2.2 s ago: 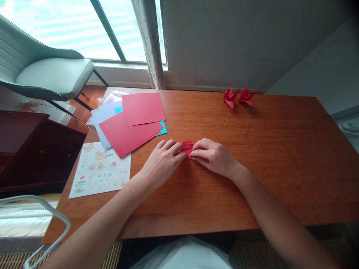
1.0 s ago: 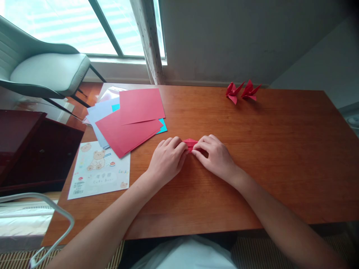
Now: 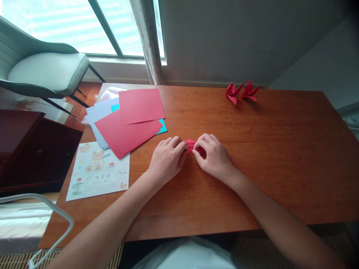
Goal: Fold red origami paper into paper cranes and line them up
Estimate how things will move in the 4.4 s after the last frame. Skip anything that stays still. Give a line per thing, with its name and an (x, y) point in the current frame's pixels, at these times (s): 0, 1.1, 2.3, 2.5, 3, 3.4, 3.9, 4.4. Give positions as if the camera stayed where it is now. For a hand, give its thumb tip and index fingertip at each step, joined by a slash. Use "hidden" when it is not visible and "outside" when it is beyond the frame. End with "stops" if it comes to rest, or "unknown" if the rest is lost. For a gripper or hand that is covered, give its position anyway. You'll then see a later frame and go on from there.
partly folded red origami paper: (190, 146) (190, 146) (193, 146) (193, 146) (193, 146) (193, 146) (195, 143) (197, 149)
left hand: (187, 149)/(185, 152) (188, 149)/(186, 151) (188, 150)/(185, 151) (187, 150)/(185, 151) (185, 150)/(185, 150) (183, 151)/(185, 150) (186, 158)/(192, 151) (194, 160)/(195, 151)
right hand: (196, 151)/(196, 153) (200, 150)/(200, 153) (198, 147)/(200, 149) (192, 149)/(195, 145) (194, 149)/(193, 142) (194, 149)/(193, 141) (196, 149)/(196, 134) (201, 143)/(203, 145)

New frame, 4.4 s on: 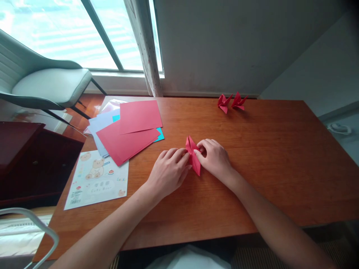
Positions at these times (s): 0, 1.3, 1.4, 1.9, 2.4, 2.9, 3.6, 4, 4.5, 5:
partly folded red origami paper: (193, 155) (188, 151) stops
left hand: (190, 166)/(191, 157) (182, 160)/(187, 156) (183, 160)/(187, 155) (183, 161)/(184, 158) (183, 159)/(184, 157) (182, 155)/(182, 157) stops
right hand: (197, 150)/(198, 151) (189, 159)/(187, 159) (189, 158)/(188, 159) (190, 157)/(188, 159) (190, 155)/(189, 158) (191, 152)/(190, 156) (191, 152)/(192, 155) stops

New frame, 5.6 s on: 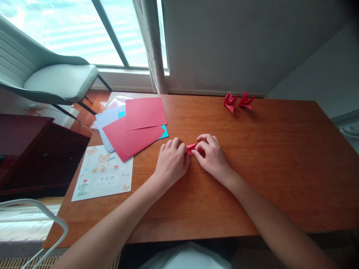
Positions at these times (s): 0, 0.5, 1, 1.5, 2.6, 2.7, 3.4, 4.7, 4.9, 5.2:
partly folded red origami paper: (190, 149) (191, 150) (191, 149) (191, 150) (188, 156) (188, 149) (187, 147) (188, 144) stops
left hand: (186, 152)/(184, 154) (184, 153)/(185, 153) (181, 156)/(186, 153) (184, 152)/(185, 152) (174, 149)/(180, 141) (173, 145)/(177, 137) (189, 151)/(189, 149) (188, 152)/(193, 148) stops
right hand: (195, 150)/(196, 153) (196, 150)/(196, 151) (197, 149)/(196, 151) (198, 150)/(195, 151) (193, 157)/(191, 156) (192, 153)/(191, 149) (192, 149)/(189, 148) stops

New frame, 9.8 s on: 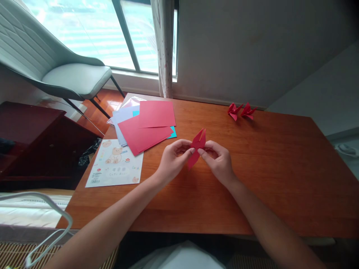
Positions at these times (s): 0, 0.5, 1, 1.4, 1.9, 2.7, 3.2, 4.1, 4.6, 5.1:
partly folded red origami paper: (197, 148) (201, 163) (205, 162) (209, 159) (200, 170) (197, 154) (192, 152) (195, 153) (198, 153) (198, 153)
left hand: (198, 150)/(195, 147) (206, 160)/(200, 163) (211, 171)/(202, 175) (208, 169)/(207, 169) (207, 170)/(201, 173) (201, 152)/(192, 160) (195, 148)/(191, 151) (198, 151)/(195, 152) (200, 151)/(198, 153) (201, 152)/(198, 154)
right hand: (199, 151)/(197, 149) (200, 150)/(201, 155) (207, 143)/(206, 150) (210, 140)/(209, 147) (212, 140)/(208, 142) (198, 151)/(199, 156) (200, 151)/(197, 151) (197, 154)/(196, 154) (196, 150)/(200, 145) (198, 149)/(200, 149)

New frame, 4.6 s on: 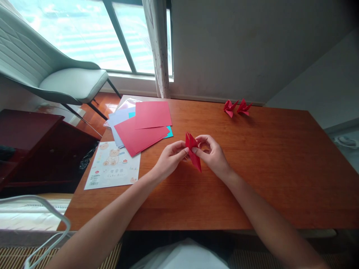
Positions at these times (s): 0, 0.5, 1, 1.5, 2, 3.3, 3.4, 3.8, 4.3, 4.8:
partly folded red origami paper: (193, 151) (194, 151) (193, 152) (193, 152) (191, 154) (200, 140) (200, 141) (195, 149) (197, 145) (193, 149)
left hand: (194, 149)/(193, 151) (196, 150)/(193, 152) (194, 149)/(191, 153) (196, 150)/(194, 151) (196, 152)/(192, 153) (195, 148)/(194, 143) (197, 154)/(195, 142) (191, 153)/(194, 143) (192, 150)/(192, 150) (192, 151)/(189, 150)
right hand: (192, 148)/(196, 143) (193, 147)/(195, 147) (197, 147)/(194, 149) (194, 150)/(193, 149) (193, 150)/(193, 152) (202, 142)/(200, 141) (202, 144)/(199, 143) (201, 153)/(196, 153) (198, 146)/(197, 144) (196, 148)/(195, 148)

